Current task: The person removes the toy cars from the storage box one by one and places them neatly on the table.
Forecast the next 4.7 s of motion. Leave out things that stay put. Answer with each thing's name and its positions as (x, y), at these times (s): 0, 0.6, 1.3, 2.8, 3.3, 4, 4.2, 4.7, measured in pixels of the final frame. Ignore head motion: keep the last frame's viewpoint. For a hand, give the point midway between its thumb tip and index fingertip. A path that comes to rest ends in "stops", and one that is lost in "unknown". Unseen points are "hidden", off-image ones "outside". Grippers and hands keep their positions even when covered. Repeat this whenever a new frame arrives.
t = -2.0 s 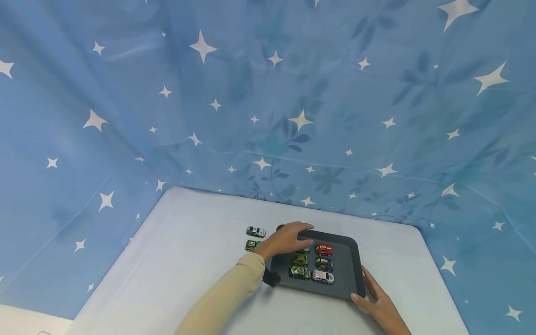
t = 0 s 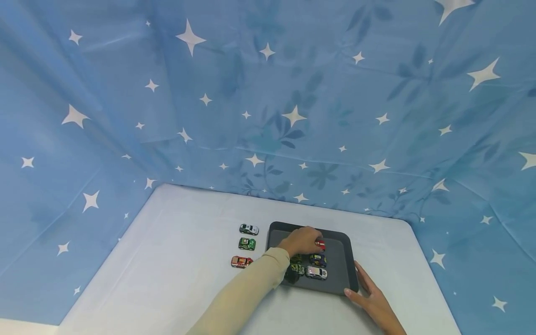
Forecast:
red toy car: (319, 245) (319, 246) (319, 246) (307, 229) (291, 222) (268, 217) (261, 216) (245, 217)
left hand: (326, 248) (325, 247) (325, 247) (314, 232) (298, 226) (275, 220) (269, 219) (252, 218)

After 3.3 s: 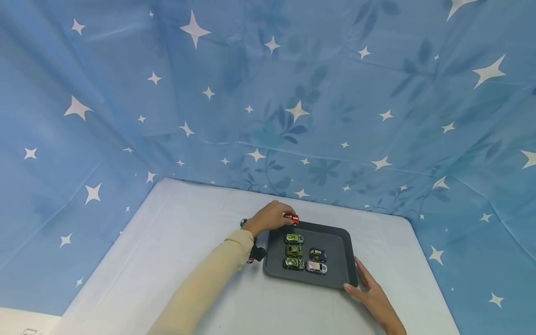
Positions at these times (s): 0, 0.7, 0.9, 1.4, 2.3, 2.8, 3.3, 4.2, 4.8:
red toy car: (292, 218) (269, 212) (262, 211) (246, 211) (229, 219) stops
left hand: (299, 221) (276, 215) (270, 214) (254, 213) (235, 221) (235, 222) (234, 222) (243, 205) (258, 206)

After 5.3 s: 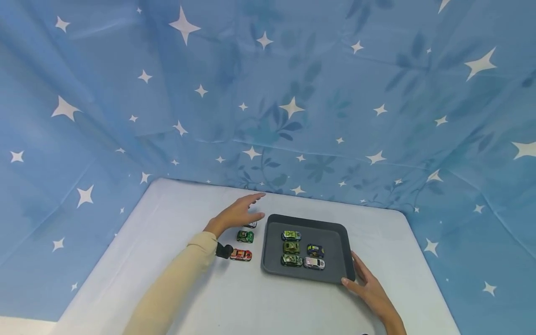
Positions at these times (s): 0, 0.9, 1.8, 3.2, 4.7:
left hand: (268, 205) (283, 210) (306, 223) (330, 243) (326, 253)

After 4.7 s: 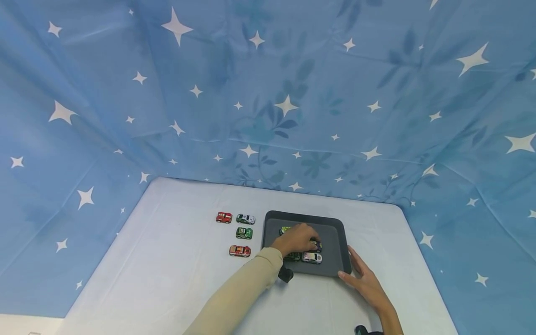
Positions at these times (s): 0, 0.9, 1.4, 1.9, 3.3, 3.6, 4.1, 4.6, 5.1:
dark blue toy car: (316, 245) (310, 233) (298, 227) (281, 221) (226, 228) (221, 230) stops
left hand: (324, 247) (319, 236) (307, 230) (290, 224) (233, 229) (227, 230) stops

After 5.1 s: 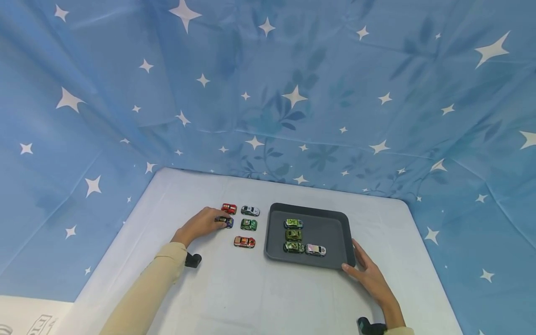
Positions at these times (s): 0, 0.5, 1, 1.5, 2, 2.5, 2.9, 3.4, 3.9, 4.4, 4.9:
left hand: (232, 222) (233, 212) (243, 207) (263, 204) (289, 209) (306, 215) (318, 223) (328, 233) (330, 241) (328, 245) (324, 251)

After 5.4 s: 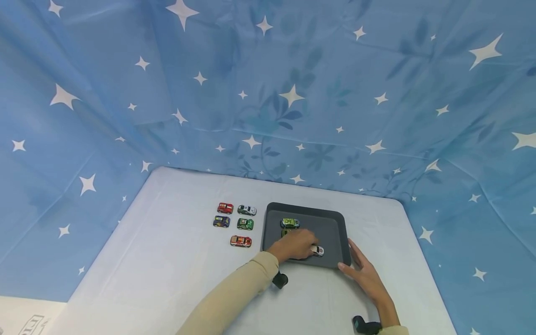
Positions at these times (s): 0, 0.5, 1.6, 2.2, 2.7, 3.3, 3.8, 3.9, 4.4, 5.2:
white and pink toy car: (316, 249) (318, 247) (300, 226) (282, 220) (267, 217) (247, 221) (226, 227) (223, 229) (216, 235) (216, 238)
left hand: (319, 253) (321, 248) (305, 227) (287, 221) (272, 219) (249, 220) (228, 229) (225, 230) (218, 236) (218, 239)

